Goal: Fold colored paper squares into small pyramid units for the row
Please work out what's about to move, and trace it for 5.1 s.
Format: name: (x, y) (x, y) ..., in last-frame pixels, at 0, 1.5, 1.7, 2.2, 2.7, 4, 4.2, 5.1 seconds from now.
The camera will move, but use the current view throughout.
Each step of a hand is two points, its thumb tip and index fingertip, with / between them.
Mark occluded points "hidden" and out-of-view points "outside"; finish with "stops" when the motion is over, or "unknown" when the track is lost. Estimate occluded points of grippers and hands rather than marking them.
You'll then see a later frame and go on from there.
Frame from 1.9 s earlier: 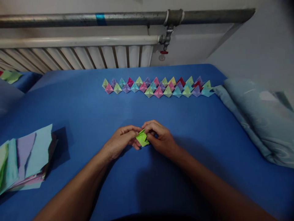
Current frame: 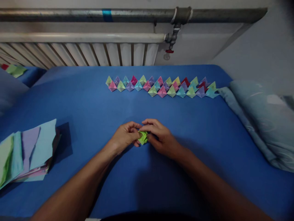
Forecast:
left hand: (145, 133)/(143, 129) (146, 134)/(144, 131) (147, 135)/(144, 133) (142, 131)/(141, 137) (140, 134)/(140, 137) stops
right hand: (148, 134)/(140, 132) (148, 133)/(144, 131) (148, 133)/(145, 133) (147, 132)/(146, 137) (148, 133)/(146, 132) stops

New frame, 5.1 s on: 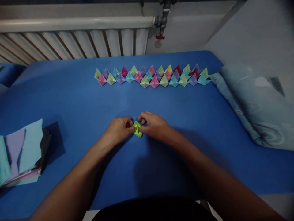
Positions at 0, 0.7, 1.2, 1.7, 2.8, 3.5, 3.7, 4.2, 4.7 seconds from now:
lime green origami unit: (137, 129) (137, 129) (136, 129) (132, 124) (138, 128) stops
left hand: (134, 127)/(132, 128) (133, 125)/(133, 124) (133, 121)/(137, 120) (126, 116)/(127, 118) (135, 124)/(135, 127) stops
right hand: (139, 127)/(139, 123) (145, 123)/(143, 121) (147, 119)/(147, 118) (148, 118)/(148, 119) (140, 124)/(140, 127) (141, 124)/(142, 126) stops

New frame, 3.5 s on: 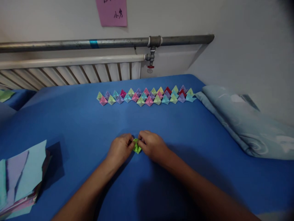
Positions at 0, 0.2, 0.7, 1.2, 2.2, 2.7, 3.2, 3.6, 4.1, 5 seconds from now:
left hand: (133, 141)/(133, 144) (133, 142)/(133, 145) (132, 141)/(133, 146) (133, 143)/(133, 145) (129, 143)/(130, 144) (133, 149)/(139, 148) (136, 151)/(139, 150) (136, 149)/(137, 152) (132, 150)/(138, 146) (131, 151)/(139, 149)
right hand: (139, 140)/(140, 142) (140, 140)/(140, 142) (139, 140)/(139, 143) (139, 140)/(141, 143) (143, 141)/(143, 141) (145, 149)/(139, 150) (143, 148)/(142, 151) (143, 149)/(141, 151) (145, 148)/(139, 148) (144, 147)/(137, 145)

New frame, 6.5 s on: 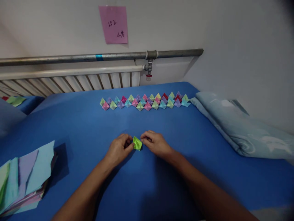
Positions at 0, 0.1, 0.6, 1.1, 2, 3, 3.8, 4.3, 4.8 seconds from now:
lime green origami unit: (137, 144) (137, 144) (137, 144) (136, 144) (131, 109) (131, 107) stops
left hand: (132, 143)/(132, 142) (133, 142)/(133, 142) (132, 141)/(133, 144) (128, 140)/(131, 137) (126, 137)/(129, 135) (128, 138)/(131, 137) stops
right hand: (143, 139)/(140, 141) (140, 140)/(138, 141) (138, 139)/(138, 142) (144, 141)/(144, 143) (133, 112)/(132, 114) (133, 109)/(131, 109) (132, 117)/(132, 115) (132, 116)/(131, 114) (133, 119)/(130, 116)

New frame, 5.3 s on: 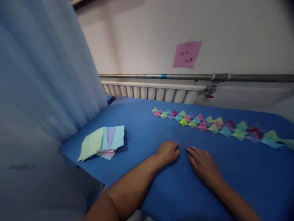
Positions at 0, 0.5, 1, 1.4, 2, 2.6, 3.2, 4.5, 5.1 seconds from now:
left hand: (176, 149)/(178, 149) (173, 154)/(176, 153) (139, 155)/(142, 150) (130, 160)/(135, 158) (127, 162)/(131, 161) (127, 160)/(130, 158) (126, 160)/(130, 159) (95, 153)/(96, 147) (90, 150)/(92, 147)
right hand: (187, 154)/(182, 149) (191, 169)/(185, 162) (198, 177)/(186, 168) (197, 178)/(189, 170) (199, 187)/(193, 177) (205, 192)/(195, 182) (202, 192)/(195, 183) (206, 193)/(195, 184) (201, 190)/(194, 181)

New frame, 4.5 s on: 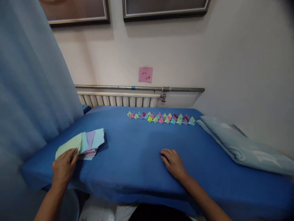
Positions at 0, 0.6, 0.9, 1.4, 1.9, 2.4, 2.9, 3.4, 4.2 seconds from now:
bunch of blue, purple and tan paper sheets: (94, 139) (94, 139) (94, 139) (94, 139) (94, 137) (90, 136) (93, 136) (79, 133) (57, 142)
left hand: (78, 153)/(78, 149) (73, 149)/(74, 148) (67, 147)/(69, 148) (90, 150)/(84, 142) (95, 147)/(89, 140) (84, 144)/(85, 145) (93, 144)/(89, 142) (78, 144)/(81, 148) (61, 152)/(67, 151)
right hand: (163, 155)/(158, 153) (161, 155)/(158, 153) (160, 156)/(158, 153) (160, 156)/(158, 153) (160, 155)/(158, 153) (160, 155)/(158, 153) (160, 155)/(158, 153) (160, 155)/(158, 153) (104, 150)/(101, 149)

